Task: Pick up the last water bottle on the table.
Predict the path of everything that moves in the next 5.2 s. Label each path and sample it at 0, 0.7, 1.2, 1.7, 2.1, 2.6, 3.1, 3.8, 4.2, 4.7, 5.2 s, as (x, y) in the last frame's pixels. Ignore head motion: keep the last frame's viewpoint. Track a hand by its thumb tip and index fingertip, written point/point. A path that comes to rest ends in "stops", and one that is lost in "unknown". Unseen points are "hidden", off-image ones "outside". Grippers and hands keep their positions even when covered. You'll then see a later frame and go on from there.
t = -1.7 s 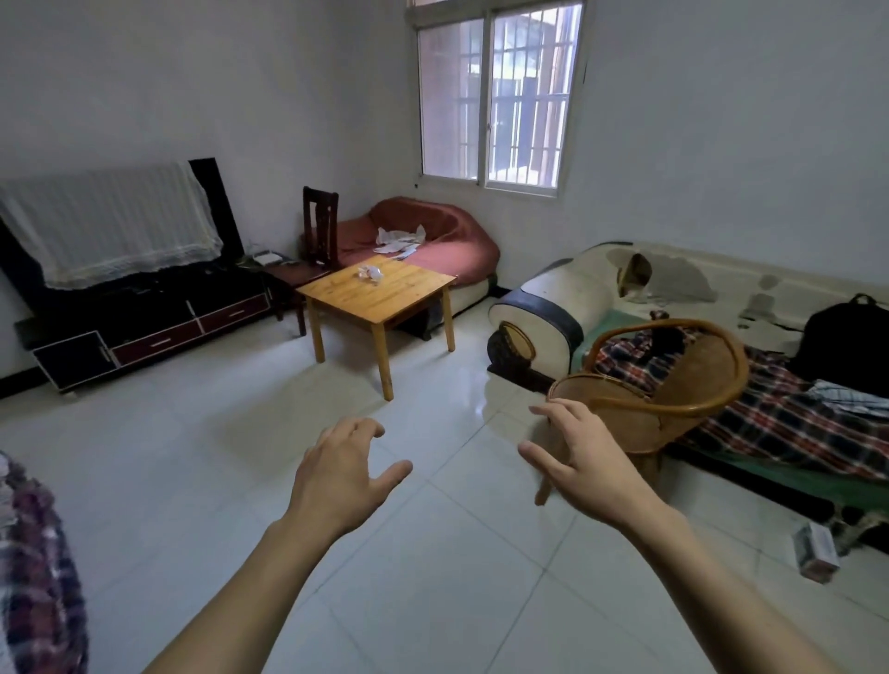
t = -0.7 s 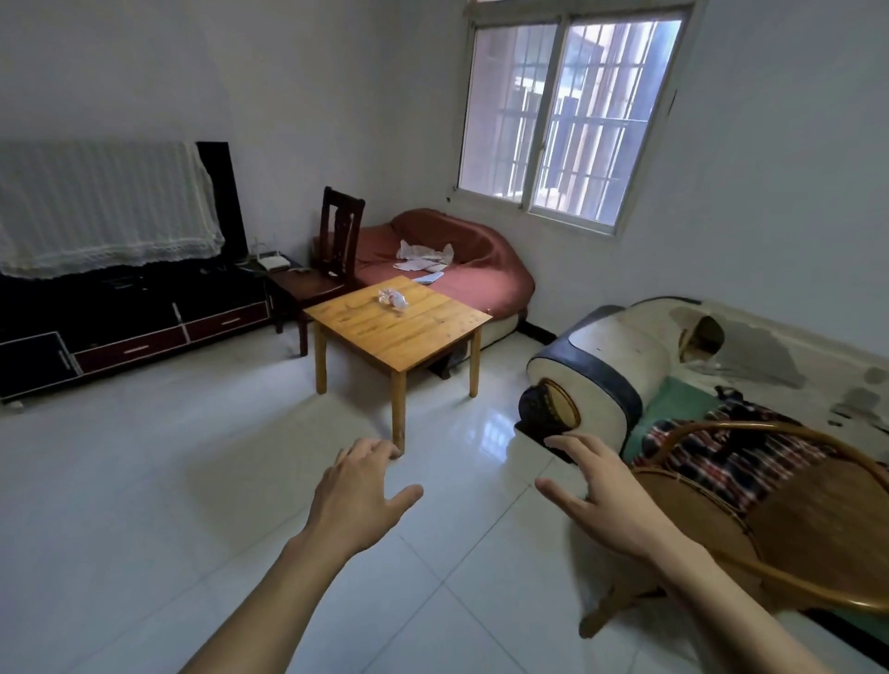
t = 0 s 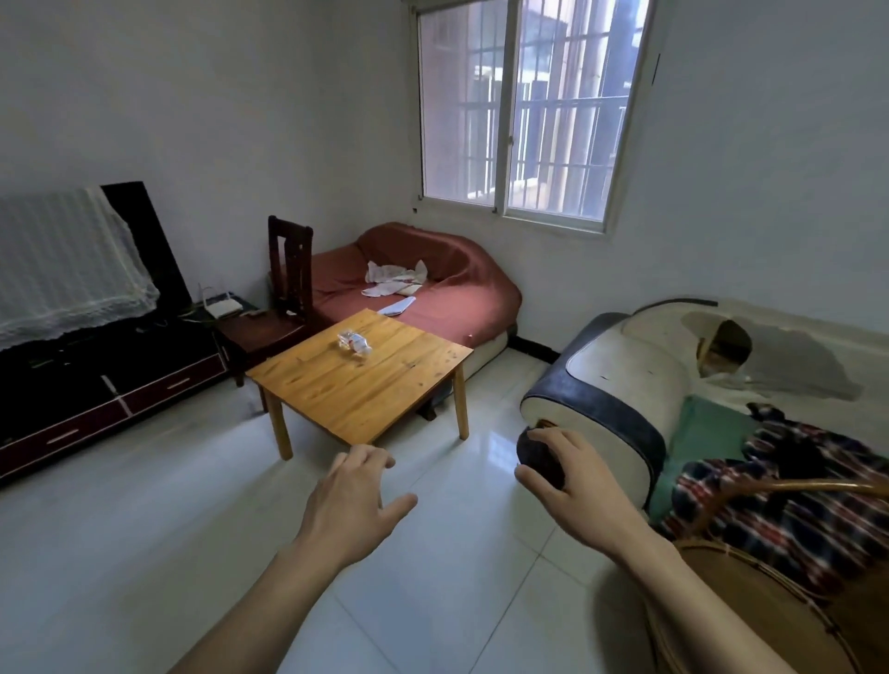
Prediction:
clear water bottle with white cap and red-white label: (354, 343) (354, 343) (354, 343) (354, 343) (354, 343) (354, 343) (354, 343) (354, 343) (353, 343) (352, 341) (352, 325)
left hand: (419, 488)/(397, 454) (400, 323)/(389, 312) (403, 292)/(394, 285) (405, 270)/(395, 268) (387, 265)/(378, 266) (372, 285)/(363, 289) (371, 313)/(362, 315) (372, 340)/(354, 336) (368, 342)/(351, 342) (363, 347)/(351, 343) (354, 323)/(347, 318)
right hand: (517, 468)/(526, 435) (455, 307)/(466, 291) (450, 279)/(456, 270) (443, 257)/(446, 252) (411, 248)/(412, 242) (394, 266)/(391, 265) (387, 292)/(384, 297) (388, 317)/(385, 322) (391, 326)/(388, 326) (390, 320)/(389, 325) (384, 309)/(383, 315)

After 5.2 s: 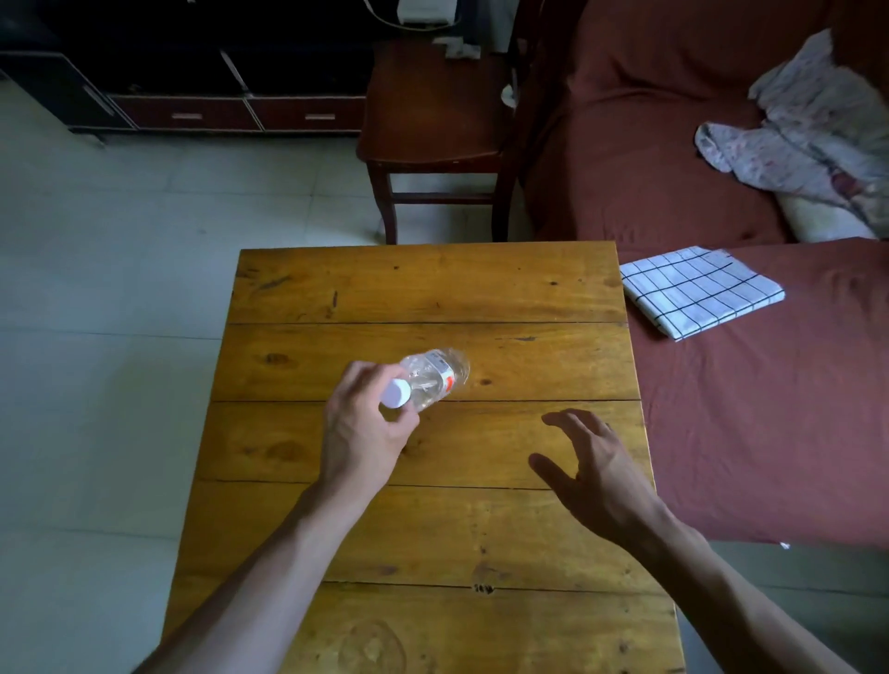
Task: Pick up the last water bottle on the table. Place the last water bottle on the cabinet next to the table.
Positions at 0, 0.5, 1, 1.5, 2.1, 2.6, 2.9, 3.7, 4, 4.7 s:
clear water bottle with white cap and red-white label: (426, 379) (418, 407) (416, 409) (415, 412) (406, 327) hidden hidden hidden hidden hidden
left hand: (406, 408)/(401, 377) (429, 428)/(413, 385) (427, 441)/(401, 387) (426, 444)/(402, 392) (447, 402)/(394, 273) unknown
right hand: (528, 456)/(543, 417) (529, 464)/(548, 425) (523, 480)/(542, 437) (504, 473)/(526, 435) (594, 401)/(607, 343) (861, 315)/(657, 339) outside/(618, 348) unknown

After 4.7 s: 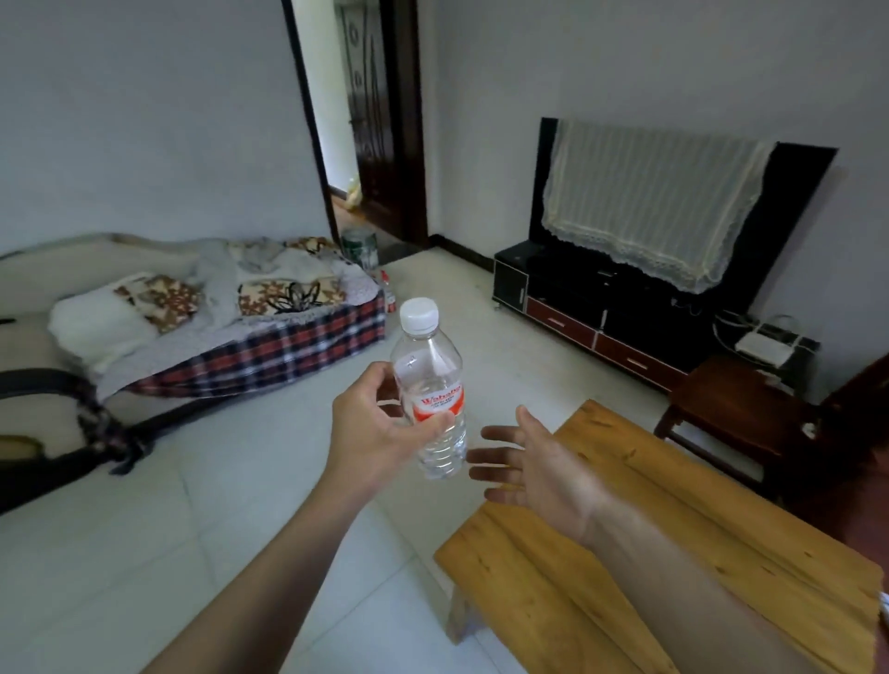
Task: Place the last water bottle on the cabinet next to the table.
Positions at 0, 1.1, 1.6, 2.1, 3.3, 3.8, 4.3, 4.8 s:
clear water bottle with white cap and red-white label: (432, 393) outside outside outside outside outside outside outside
left hand: (452, 417)/(421, 381) outside outside outside outside outside outside outside
right hand: (519, 409)/(482, 435) (89, 353)/(67, 394) outside outside outside outside outside outside

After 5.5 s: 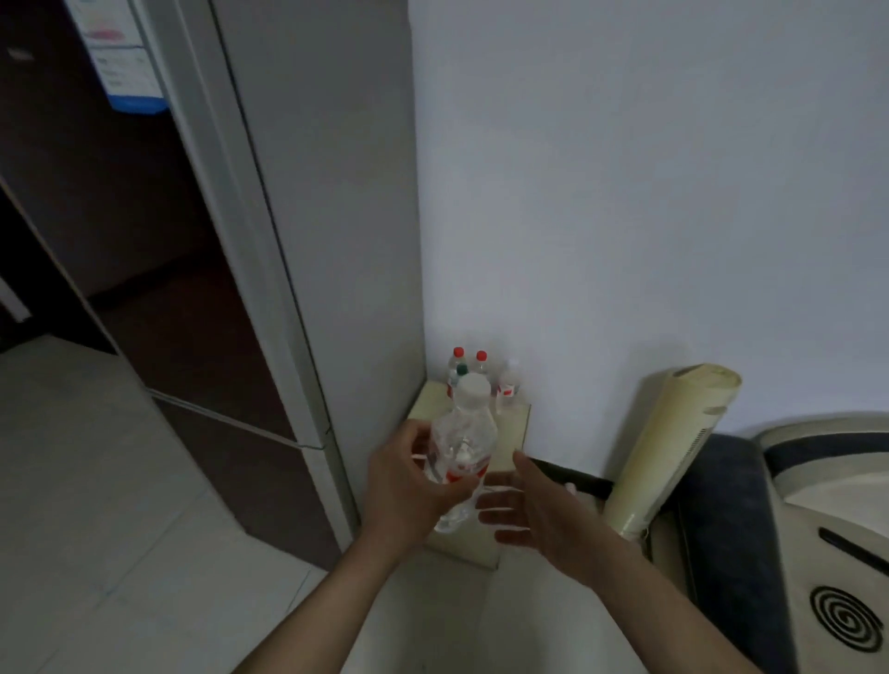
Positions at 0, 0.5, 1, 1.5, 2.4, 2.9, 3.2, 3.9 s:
clear water bottle with white cap and red-white label: (461, 452) (481, 338) (496, 301) (508, 310) (501, 338) (493, 370) (490, 393) (492, 403)
left hand: (483, 480)/(448, 442) (491, 359)/(472, 333) (501, 314)/(490, 295) (516, 322)/(503, 303) (510, 352)/(496, 333) (506, 380)/(489, 365) (500, 402)/(485, 386) (502, 411)/(486, 398)
right hand: (513, 455)/(482, 488) (520, 357)/(494, 379) (537, 313)/(516, 332) (539, 326)/(520, 345) (532, 352)/(534, 352) (532, 381)/(539, 379) (526, 400)/(533, 398) (526, 409)/(537, 406)

